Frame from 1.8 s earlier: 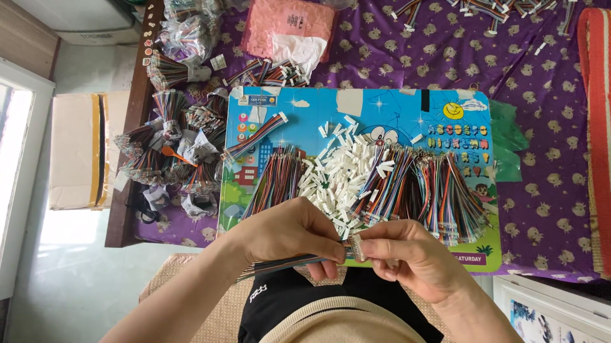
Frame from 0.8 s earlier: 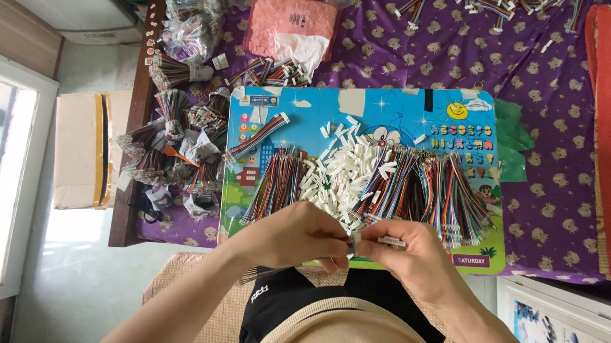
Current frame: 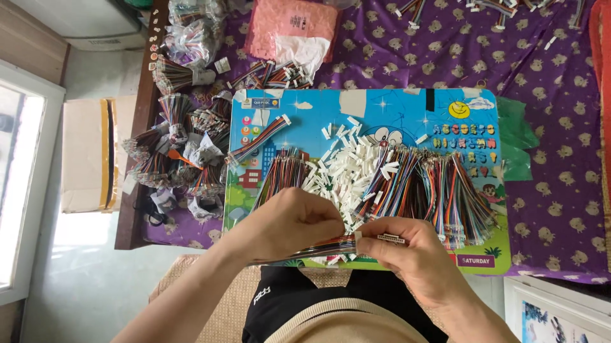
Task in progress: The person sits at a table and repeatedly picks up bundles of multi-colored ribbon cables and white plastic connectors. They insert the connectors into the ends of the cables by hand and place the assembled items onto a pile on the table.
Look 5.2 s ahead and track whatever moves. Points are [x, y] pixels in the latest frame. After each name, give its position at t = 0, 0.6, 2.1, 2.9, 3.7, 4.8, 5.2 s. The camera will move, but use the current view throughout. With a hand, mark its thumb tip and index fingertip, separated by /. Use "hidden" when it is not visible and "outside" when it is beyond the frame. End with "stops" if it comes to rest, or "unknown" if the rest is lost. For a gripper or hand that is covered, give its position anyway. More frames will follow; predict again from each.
multi-colored ribbon cable: [304, 252] [293, 254] [255, 150] stops
multi-colored ribbon cable: hidden hidden [276, 199] [329, 198] [324, 225] [321, 254] [323, 256]
white plastic connector: [359, 243] [354, 246] [285, 139] stops
left hand: [339, 228]/[334, 242] [341, 243]/[325, 263] [267, 195]/[266, 206] [340, 217]/[354, 221] [311, 171]/[325, 175] [356, 230]/[358, 237] [354, 232]/[361, 237]
right hand: [357, 247]/[354, 237] [349, 250]/[348, 251] [305, 232]/[307, 252] [339, 254]/[328, 264] [340, 272]/[364, 293] [359, 211]/[367, 228] [360, 210]/[343, 214]

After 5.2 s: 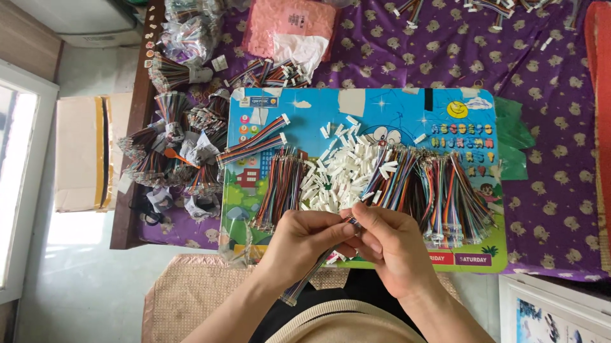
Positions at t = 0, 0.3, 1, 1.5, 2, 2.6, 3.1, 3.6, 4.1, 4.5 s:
multi-colored ribbon cable: [322, 255] [356, 251] [343, 254] [325, 270] [316, 276] [308, 278] [305, 269] [306, 268] [307, 255] [308, 247]
white plastic connector: hidden hidden [376, 226] [361, 248] [362, 258] [358, 257] [358, 255] [352, 258] [352, 248] [350, 240]
left hand: [354, 231]/[360, 236] [355, 228]/[359, 231] [355, 247]/[354, 260] [356, 256]/[358, 264] [347, 269]/[344, 281] [352, 266]/[344, 281] [350, 267]/[340, 276] [347, 265]/[336, 279] [341, 249]/[331, 267] [338, 245]/[320, 260]
right hand: [359, 209]/[342, 213] [359, 208]/[361, 232] [358, 233]/[350, 220] [358, 252]/[347, 240] [363, 255]/[353, 246] [363, 256]/[349, 243] [358, 256]/[353, 251] [350, 263]/[349, 263] [349, 252]/[346, 253] [348, 243]/[346, 240]

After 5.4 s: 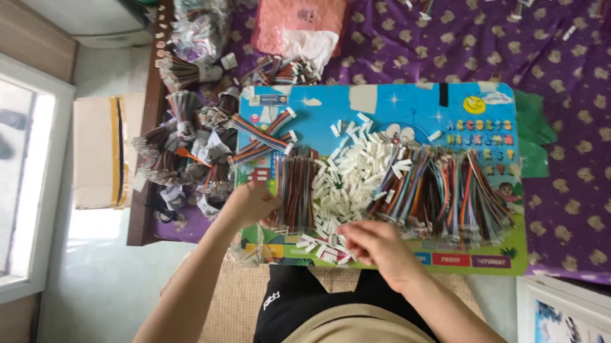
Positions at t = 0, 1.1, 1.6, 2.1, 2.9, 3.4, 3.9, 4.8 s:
multi-colored ribbon cable: hidden [323, 230] [341, 249] [339, 255] [321, 269] [305, 268] [302, 273] [305, 275]
white plastic connector: hidden hidden hidden hidden [370, 242] [372, 246] [371, 257] [367, 256]
left hand: [280, 198]/[273, 217] [335, 188]/[341, 200] [370, 228]/[373, 235] [373, 230]/[375, 238] [366, 256]/[366, 268] [361, 263]/[357, 276] [359, 271]/[350, 282] [356, 271]/[348, 281]
right hand: [345, 235]/[336, 237] [363, 228]/[355, 233] [364, 201]/[357, 205] [364, 206]/[355, 213] [369, 246]/[359, 233] [379, 249]/[366, 236] [378, 257]/[368, 249] [369, 259]/[363, 249]

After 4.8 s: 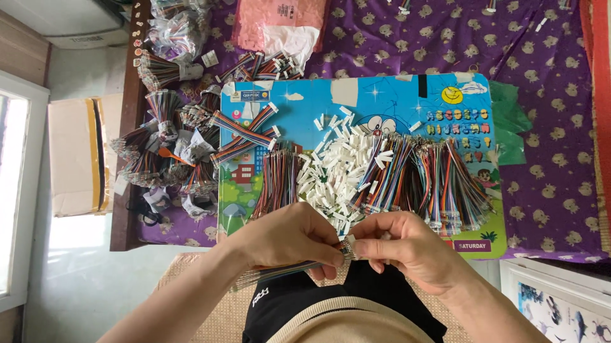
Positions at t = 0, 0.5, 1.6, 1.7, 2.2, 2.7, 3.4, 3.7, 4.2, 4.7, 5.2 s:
multi-colored ribbon cable: [289, 268] [293, 265] [294, 245] [293, 244] [256, 136] stops
multi-colored ribbon cable: hidden hidden hidden hidden hidden [305, 199] [320, 216] [322, 261] [323, 263] [321, 271] [308, 263]
white plastic connector: [351, 247] [350, 239] [345, 228] [342, 226] [281, 110] stops
left hand: [341, 262]/[334, 272] [341, 251]/[334, 266] [335, 235]/[318, 245] [331, 234]/[314, 244] [283, 191]/[272, 188] [304, 220]/[302, 224] [314, 172]/[326, 164] [364, 225]/[360, 235] [354, 232]/[359, 244] [352, 238]/[358, 247] [338, 229]/[343, 244]
right hand: [354, 250]/[348, 241] [347, 242]/[345, 240] [345, 234]/[342, 222] [342, 235]/[340, 225] [383, 194]/[373, 190] [319, 233]/[312, 233] [343, 268]/[343, 284] [352, 205]/[342, 207] [357, 206]/[342, 218] [350, 216]/[343, 220] [371, 219]/[346, 195]

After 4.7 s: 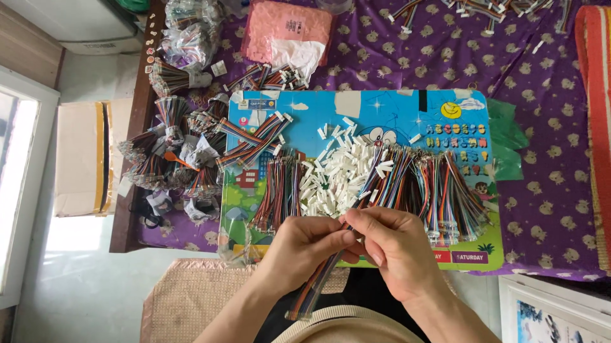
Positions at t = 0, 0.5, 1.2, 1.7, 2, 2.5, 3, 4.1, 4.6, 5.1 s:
multi-colored ribbon cable: [323, 269] [306, 264] [304, 272] [298, 263] [298, 263] [297, 270] [301, 259] [269, 152] [266, 147] [266, 147]
multi-colored ribbon cable: hidden hidden hidden hidden hidden hidden hidden hidden [290, 195] [317, 188]
white plastic connector: hidden [369, 242] [354, 251] [355, 248] [357, 251] [354, 251] [351, 248] hidden [285, 117] [285, 117]
left hand: [353, 237]/[359, 247] [340, 228]/[345, 244] [346, 262]/[349, 271] [345, 262]/[344, 274] [344, 265]/[342, 276] [345, 265]/[339, 277] [339, 261]/[335, 278] [299, 154]/[300, 161] [298, 199]/[283, 211] [327, 204]/[327, 216]
right hand: [351, 217]/[345, 221] [372, 221]/[348, 198] [352, 261]/[335, 243] [360, 252]/[347, 246] [363, 253]/[349, 247] [356, 253]/[347, 248] [348, 252]/[342, 249] [361, 211]/[353, 204] [348, 225]/[339, 222] [334, 227]/[319, 232]

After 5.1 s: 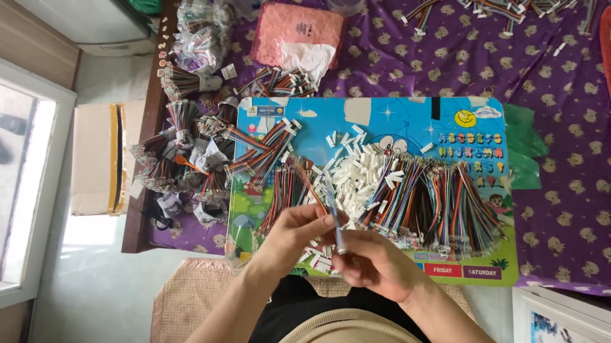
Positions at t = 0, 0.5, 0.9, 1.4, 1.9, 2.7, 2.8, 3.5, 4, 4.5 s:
multi-colored ribbon cable: [324, 203] [347, 190] [332, 213] [356, 261] [346, 267] [339, 277] [338, 276] [326, 252] [317, 270] [320, 282]
white plastic connector: hidden hidden hidden hidden hidden hidden hidden hidden [365, 242] [370, 259]
left hand: [334, 221]/[333, 232] [360, 246]/[372, 231] [333, 196]/[346, 195] [381, 234]/[382, 241] [377, 243]/[367, 257] [368, 246]/[369, 255] [369, 243]/[348, 262] [356, 218]/[366, 224] [357, 255]/[360, 265] [363, 269]/[363, 280]
right hand: [340, 243]/[325, 247] [362, 247]/[349, 256] [352, 261]/[362, 288] [375, 202]/[401, 254] [365, 203]/[366, 233] [369, 206]/[376, 237] [370, 203]/[382, 261] [385, 196]/[364, 177] [364, 233]/[364, 229] [353, 243]/[346, 246]

